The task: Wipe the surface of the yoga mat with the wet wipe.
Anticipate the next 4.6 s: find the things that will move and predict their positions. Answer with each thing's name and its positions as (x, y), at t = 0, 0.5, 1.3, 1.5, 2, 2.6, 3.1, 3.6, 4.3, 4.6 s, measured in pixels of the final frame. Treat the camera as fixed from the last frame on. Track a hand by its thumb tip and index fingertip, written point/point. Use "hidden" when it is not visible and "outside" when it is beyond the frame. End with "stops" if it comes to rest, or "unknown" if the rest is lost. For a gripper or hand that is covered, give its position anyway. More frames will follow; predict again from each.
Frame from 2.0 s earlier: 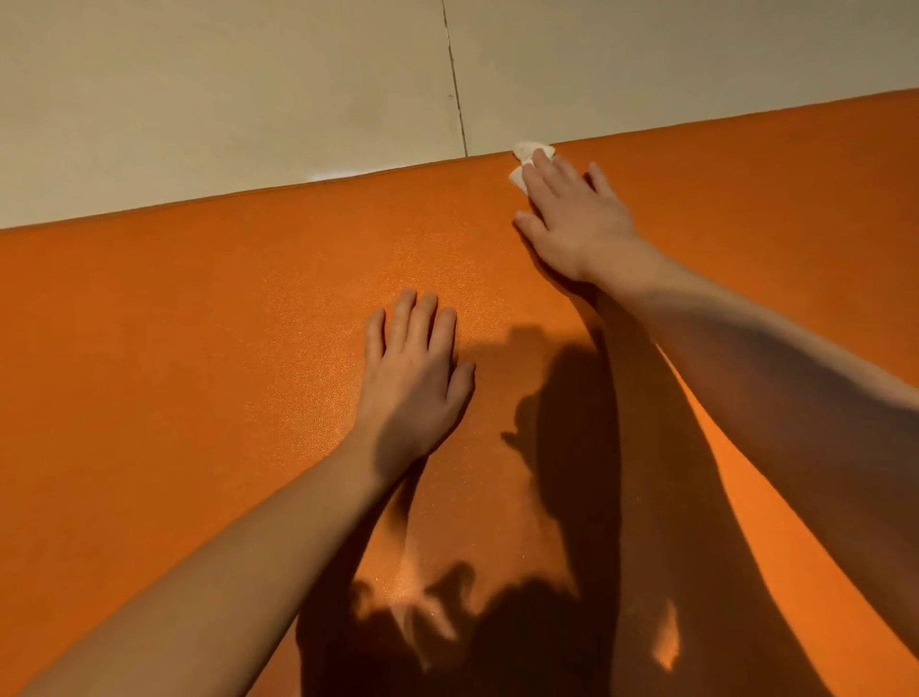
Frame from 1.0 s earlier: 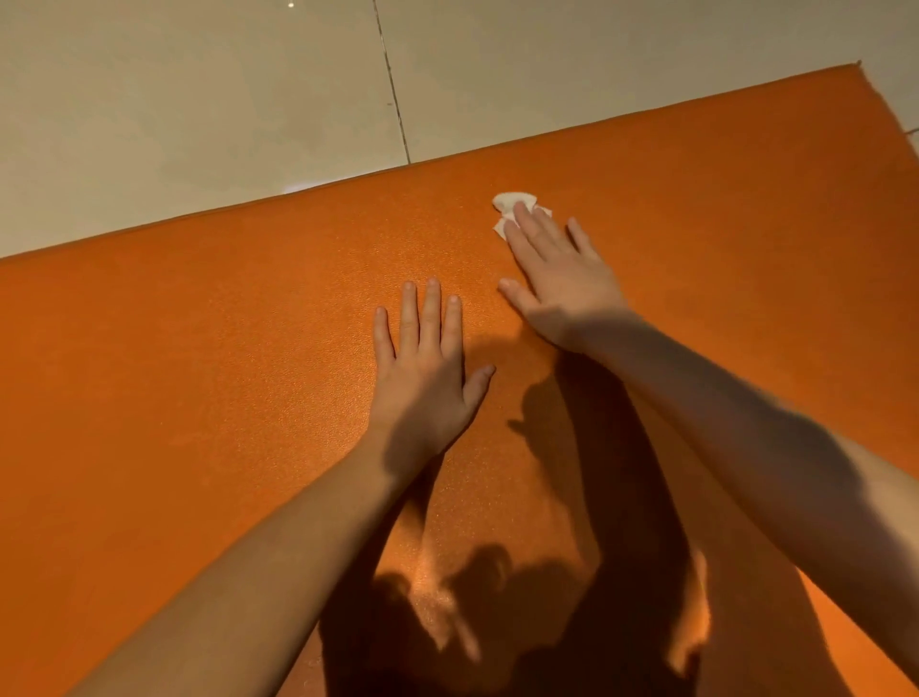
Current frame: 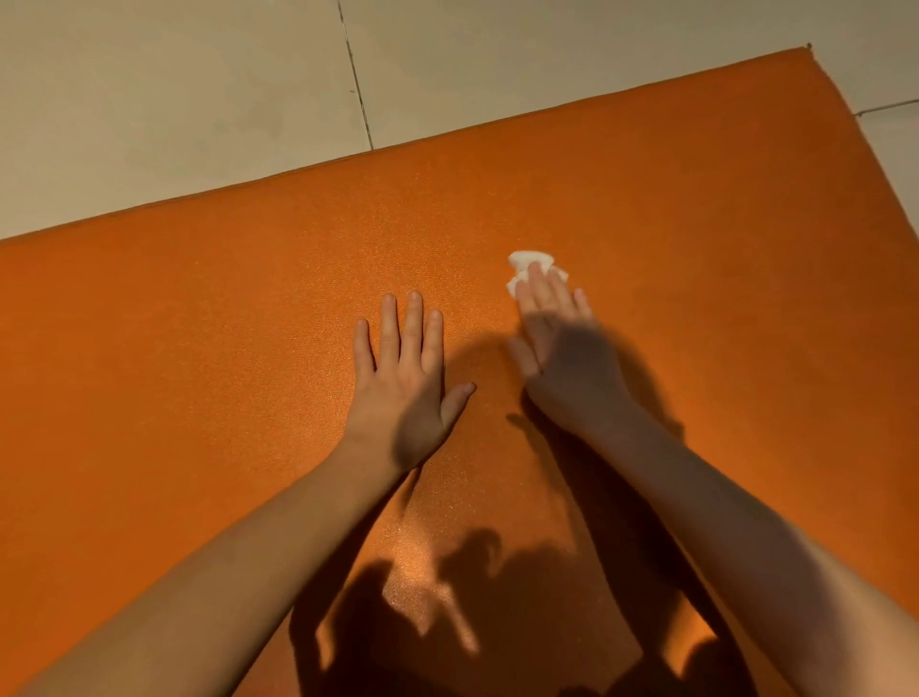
white wet wipe: (534, 274) (546, 323) (568, 373) (621, 364) (574, 457) (641, 499) (636, 620) outside outside outside
left hand: (469, 380)/(427, 319) (470, 370)/(431, 298) (488, 452)/(445, 356) (487, 456)/(447, 368) (490, 508)/(459, 420) (497, 575)/(469, 483) (509, 606)/(474, 510) (510, 617)/(476, 522) (533, 638)/(495, 533) (551, 657)/(516, 552)
right hand: (510, 331)/(522, 280) (538, 386)/(538, 333) (554, 433)/(559, 368) (576, 418)/(601, 358) (554, 520)/(557, 441) (635, 550)/(629, 479) (639, 691)/(611, 592) outside outside outside

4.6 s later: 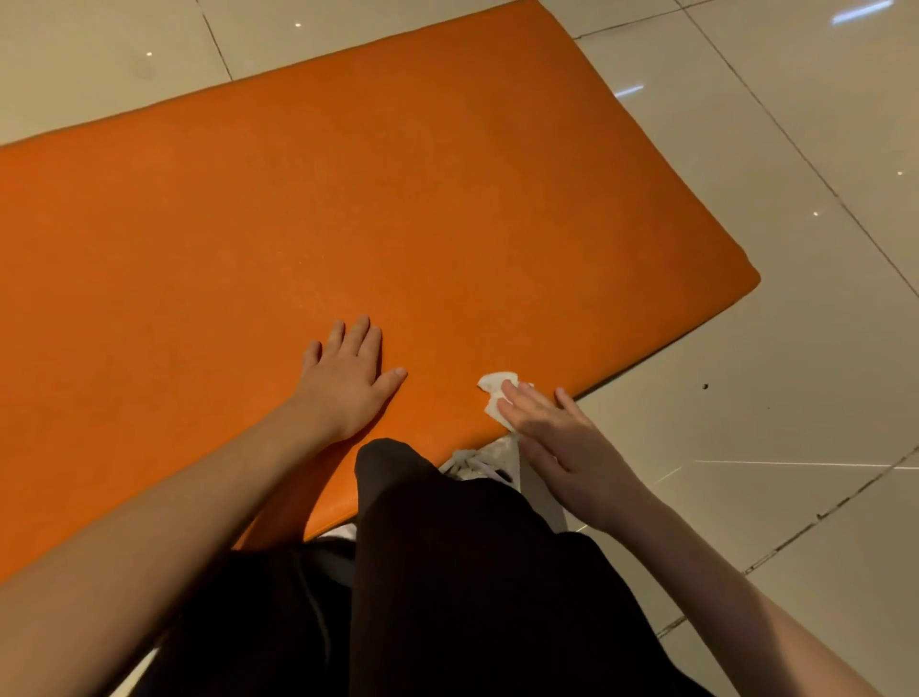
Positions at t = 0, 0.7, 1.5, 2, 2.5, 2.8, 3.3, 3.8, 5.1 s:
white wet wipe: (501, 395) (523, 355) (494, 322) (471, 306) (472, 258) (463, 248) (453, 248) (426, 256) (411, 189)
left hand: (401, 365)/(374, 319) (412, 373)/(382, 328) (417, 343)/(388, 302) (415, 343)/(386, 303) (414, 340)/(385, 300) (413, 337)/(386, 302) (381, 313)/(349, 282) (383, 310)/(351, 280) (377, 278)/(346, 252)
right hand: (519, 432)/(493, 397) (512, 390)/(509, 349) (492, 359)/(482, 321) (476, 337)/(464, 298) (460, 291)/(459, 253) (461, 277)/(456, 243) (442, 288)/(441, 248) (426, 293)/(414, 253) (419, 222)/(408, 190)

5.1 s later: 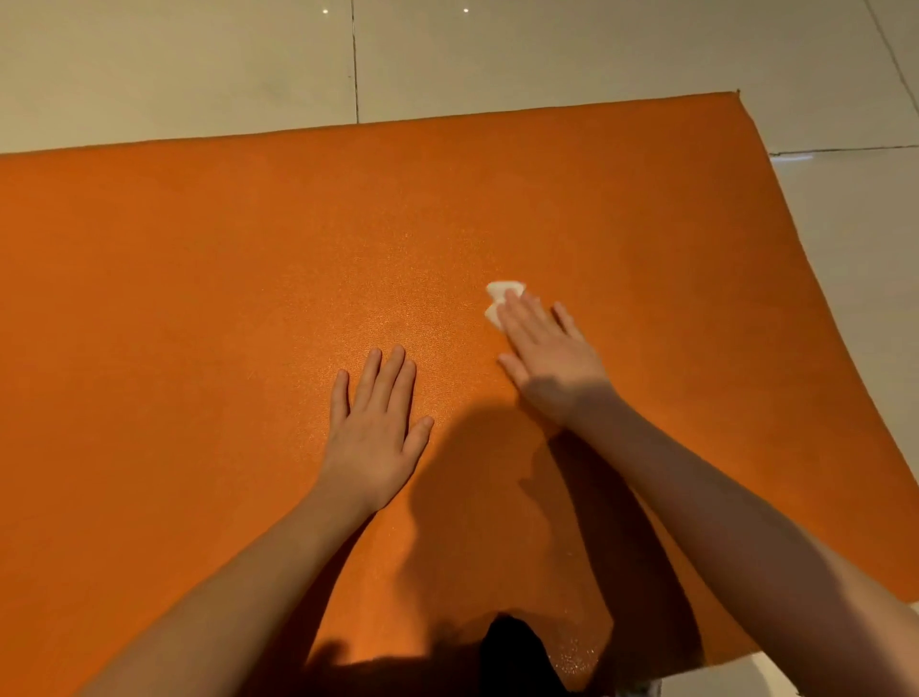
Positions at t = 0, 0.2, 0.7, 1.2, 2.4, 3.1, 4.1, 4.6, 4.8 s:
white wet wipe: (507, 303) (502, 290) (472, 269) (495, 217) (507, 129) (547, 114) (527, 222) (575, 242) (534, 288)
left hand: (429, 412)/(408, 356) (432, 383)/(412, 331) (430, 344)/(406, 298) (433, 296)/(412, 250) (434, 264)/(411, 223) (436, 266)/(413, 225) (462, 303)/(439, 259) (476, 318)/(446, 265) (478, 344)/(449, 292)
right hand: (501, 349)/(503, 298) (470, 342)/(489, 294) (471, 327)/(466, 275) (490, 257)/(493, 211) (489, 168)/(502, 125) (526, 148)/(542, 110) (517, 272)/(523, 229) (555, 285)/(571, 240) (518, 342)/(523, 290)

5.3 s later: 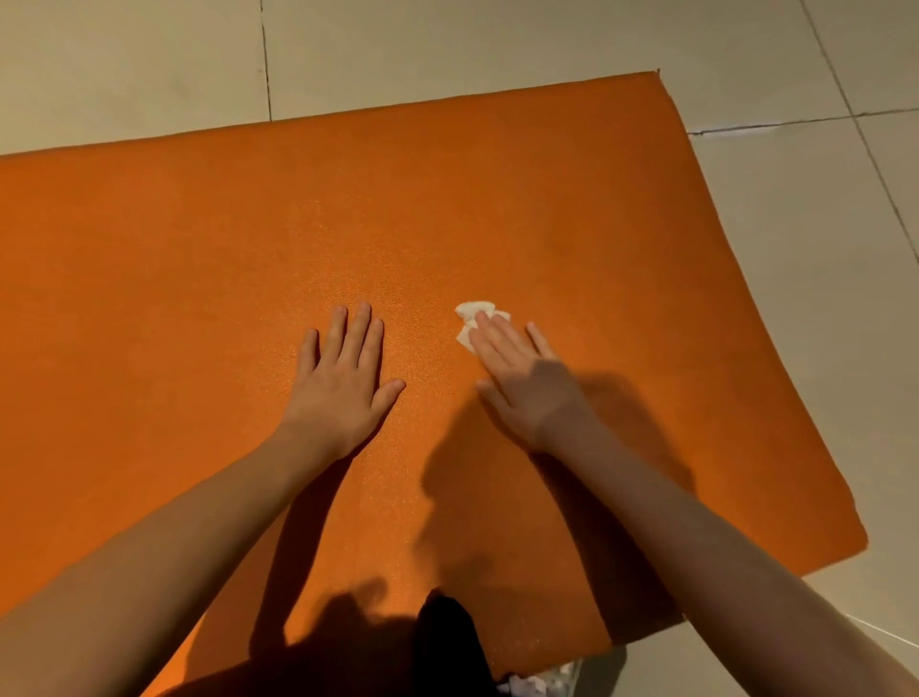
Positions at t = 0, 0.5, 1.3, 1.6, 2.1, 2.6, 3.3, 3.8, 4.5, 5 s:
white wet wipe: (480, 323) (529, 329) (548, 429) (537, 529) (524, 593) (539, 572) (631, 554) (612, 551) (605, 504) (572, 444)
left hand: (403, 376)/(374, 314) (409, 406)/(383, 341) (431, 476)/(408, 407) (429, 490)/(410, 421) (423, 499)/(408, 431) (419, 500)/(406, 434) (445, 505)/(416, 436) (456, 515)/(420, 441) (457, 513)/(432, 443) (470, 455)/(442, 394)
right hand: (473, 376)/(475, 327) (509, 376)/(523, 324) (538, 476)/(540, 416) (538, 604)/(520, 512) (549, 664)/(513, 567) (559, 634)/(527, 547) (624, 625)/(616, 528) (584, 597)/(596, 521) (598, 549)/(591, 483) (561, 497)/(557, 431)

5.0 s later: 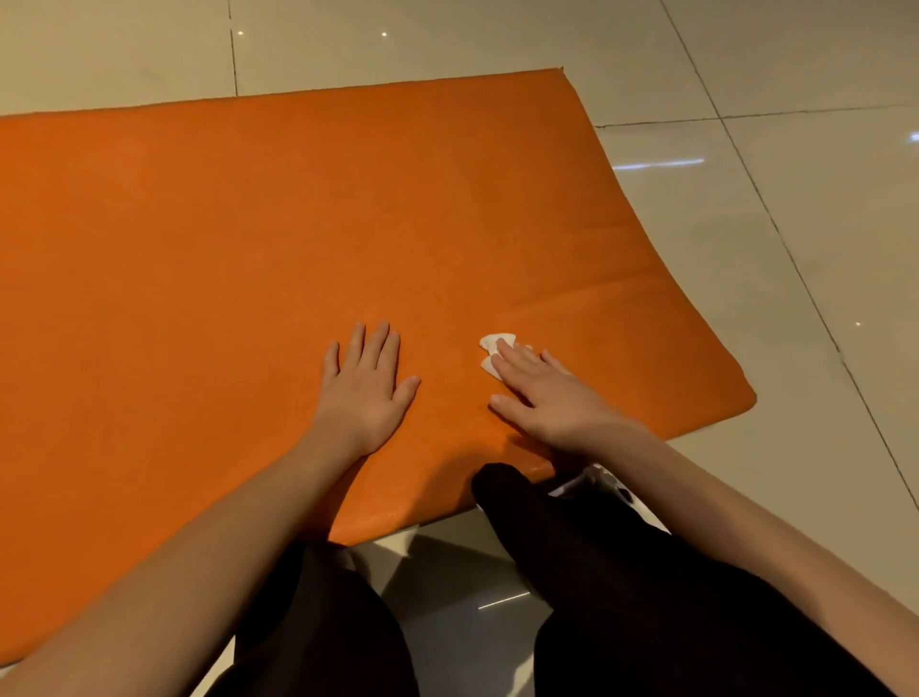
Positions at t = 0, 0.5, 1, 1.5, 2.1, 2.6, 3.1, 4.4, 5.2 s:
white wet wipe: (500, 354) (476, 348) (481, 291) (479, 266) (480, 243) (444, 235) (433, 221) (411, 149) (400, 96)
left hand: (415, 370)/(392, 325) (418, 374)/(393, 328) (419, 373)/(394, 333) (414, 379)/(391, 344) (405, 312)/(376, 278) (401, 321)/(375, 294) (399, 260)/(369, 232) (384, 198)/(357, 169) (386, 201)/(360, 174)
right hand: (490, 394)/(488, 348) (473, 387)/(468, 341) (480, 318)/(476, 283) (464, 307)/(469, 262) (460, 281)/(462, 244) (442, 275)/(435, 242) (438, 254)/(421, 228) (408, 186)/(401, 163) (393, 136)/(394, 98)

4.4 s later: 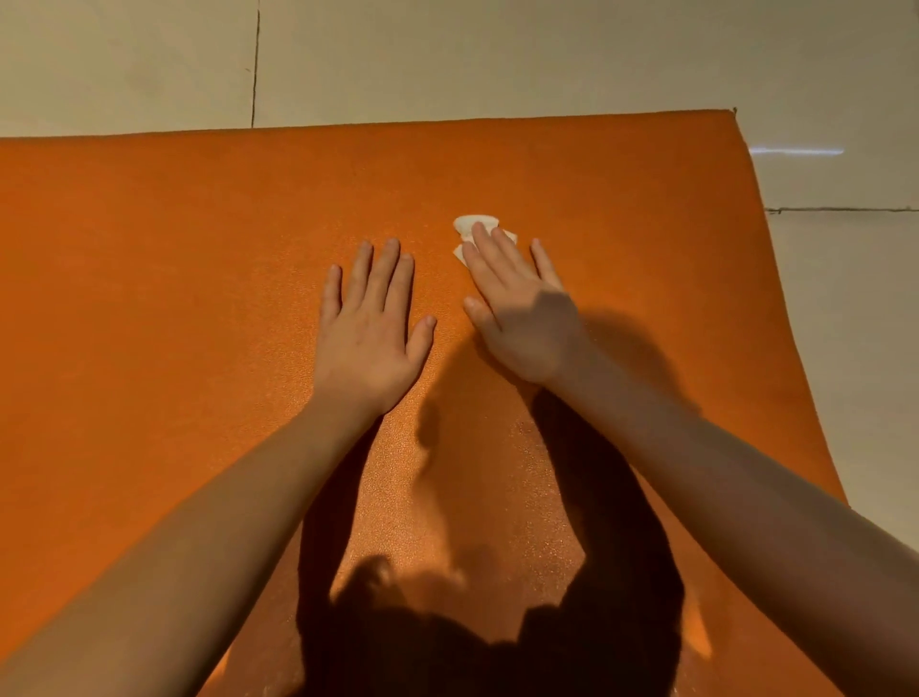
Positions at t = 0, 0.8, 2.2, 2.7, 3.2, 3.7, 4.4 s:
white wet wipe: (480, 239) (477, 148) (575, 243) (588, 296) (647, 319) (652, 376) (640, 435)
left hand: (429, 309)/(399, 252) (431, 313)/(402, 257) (450, 315)/(412, 254) (496, 366)/(457, 294) (513, 412)/(483, 339) (526, 482)/(489, 407) (525, 510)/(500, 422)
right hand: (465, 301)/(462, 248) (457, 209)/(469, 144) (537, 299)/(558, 243) (573, 356)/(581, 295) (621, 370)/(632, 312) (618, 439)/(621, 372) (643, 500)/(629, 417)

